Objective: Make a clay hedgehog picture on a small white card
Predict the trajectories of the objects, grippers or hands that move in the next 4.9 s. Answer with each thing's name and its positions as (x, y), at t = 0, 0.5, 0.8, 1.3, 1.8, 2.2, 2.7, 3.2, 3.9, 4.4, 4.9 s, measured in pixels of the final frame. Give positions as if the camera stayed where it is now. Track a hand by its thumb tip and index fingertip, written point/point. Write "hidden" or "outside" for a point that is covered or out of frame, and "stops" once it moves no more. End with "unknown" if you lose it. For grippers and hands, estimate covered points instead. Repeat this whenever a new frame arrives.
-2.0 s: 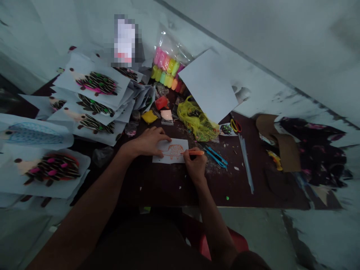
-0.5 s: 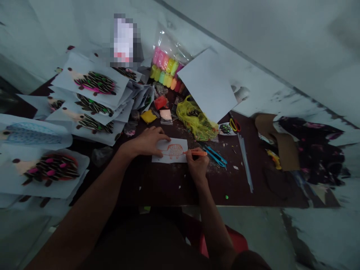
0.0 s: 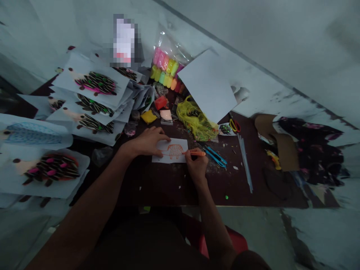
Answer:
orange marker pen: (195, 153) (199, 153) (202, 152) (195, 153) (192, 140) (194, 147) (186, 152) (181, 152) stops
left hand: (161, 155)/(170, 142) (162, 154)/(169, 142) (162, 139)/(168, 134) (161, 139)/(163, 136) (163, 139)/(163, 137) (163, 138)/(163, 137) (163, 136)/(166, 135) (164, 140)/(167, 140) stops
right hand: (188, 150)/(187, 155) (192, 149)/(191, 155) (195, 147)/(192, 150) (191, 149)/(188, 148) (187, 137)/(183, 137) (189, 141)/(185, 142) (179, 148)/(178, 153) (175, 148)/(174, 153) (175, 149)/(176, 154) stops

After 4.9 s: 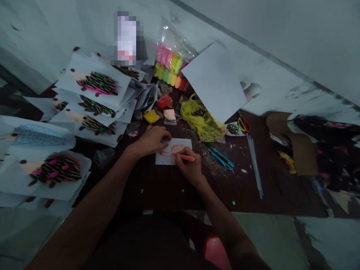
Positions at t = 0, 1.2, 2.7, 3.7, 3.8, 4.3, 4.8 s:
orange marker pen: (184, 157) (180, 158) (180, 158) (177, 158) (175, 158) stops
left hand: (165, 142)/(170, 140) (164, 143)/(170, 140) (163, 145)/(170, 141) (160, 146)/(170, 142) stops
right hand: (177, 153)/(178, 159) (173, 154)/(174, 159) (172, 155)/(174, 160) (170, 156)/(169, 159) (168, 155)/(168, 158) (169, 156)/(169, 159) (167, 156)/(166, 158)

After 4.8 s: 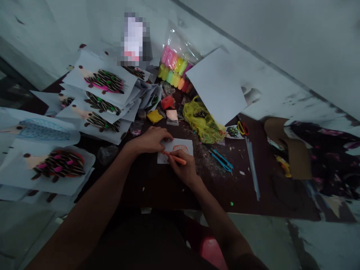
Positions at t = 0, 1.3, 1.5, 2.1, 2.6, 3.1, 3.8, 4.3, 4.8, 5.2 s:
orange marker pen: (175, 158) (186, 157) (186, 157) (186, 158) (188, 156) (186, 155) (184, 153) (184, 150) (187, 141) (190, 145)
left hand: (161, 146)/(172, 141) (163, 145)/(171, 141) (163, 146)/(171, 141) (163, 145)/(171, 141) (169, 140)/(170, 139) (170, 139)/(172, 139) (170, 138)/(170, 141) (163, 138)/(169, 140) (160, 135)/(168, 138) (166, 133)/(171, 136)
right hand: (169, 155)/(168, 157) (180, 153)/(181, 159) (180, 154)/(181, 159) (179, 155)/(181, 160) (182, 151)/(178, 148) (180, 154)/(178, 143) (173, 159)/(175, 142) (172, 158)/(177, 140) (186, 151)/(186, 132) (189, 147)/(186, 135)

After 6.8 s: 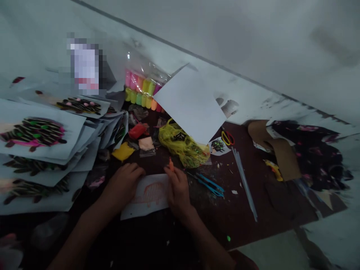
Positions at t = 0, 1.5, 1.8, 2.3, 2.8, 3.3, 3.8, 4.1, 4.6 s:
left hand: (137, 175)/(144, 179) (130, 168)/(138, 166) (133, 173)/(142, 169) (130, 174)/(140, 167) (128, 176)/(139, 170) (127, 177)/(141, 170) (127, 177)/(141, 169) (122, 174)/(134, 168) (122, 175)/(134, 167)
right hand: (171, 181)/(163, 167) (178, 176)/(169, 164) (178, 175)/(169, 163) (170, 186)/(164, 184) (160, 187)/(151, 182) (152, 191)/(144, 185) (146, 200)/(140, 197) (146, 199)/(140, 197) (148, 196)/(142, 193)

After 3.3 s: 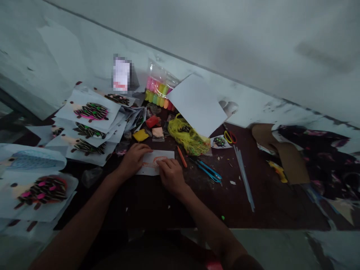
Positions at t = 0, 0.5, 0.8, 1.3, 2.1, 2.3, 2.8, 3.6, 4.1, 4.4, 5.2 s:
left hand: (142, 154)/(153, 152) (142, 154)/(153, 151) (139, 149)/(148, 147) (139, 150)/(148, 146) (138, 151)/(149, 147) (140, 153)/(150, 149) (141, 154)/(151, 149) (139, 150)/(148, 146) (142, 152)/(152, 148) (141, 151)/(151, 148) (139, 147)/(146, 148)
right hand: (160, 166)/(154, 162) (155, 171)/(150, 170) (155, 171)/(151, 170) (157, 168)/(152, 166) (164, 155)/(161, 156) (162, 157)/(161, 160) (163, 158)/(162, 162) (166, 159)/(158, 154) (164, 159)/(161, 151) (170, 158)/(164, 150) (172, 154)/(169, 149)

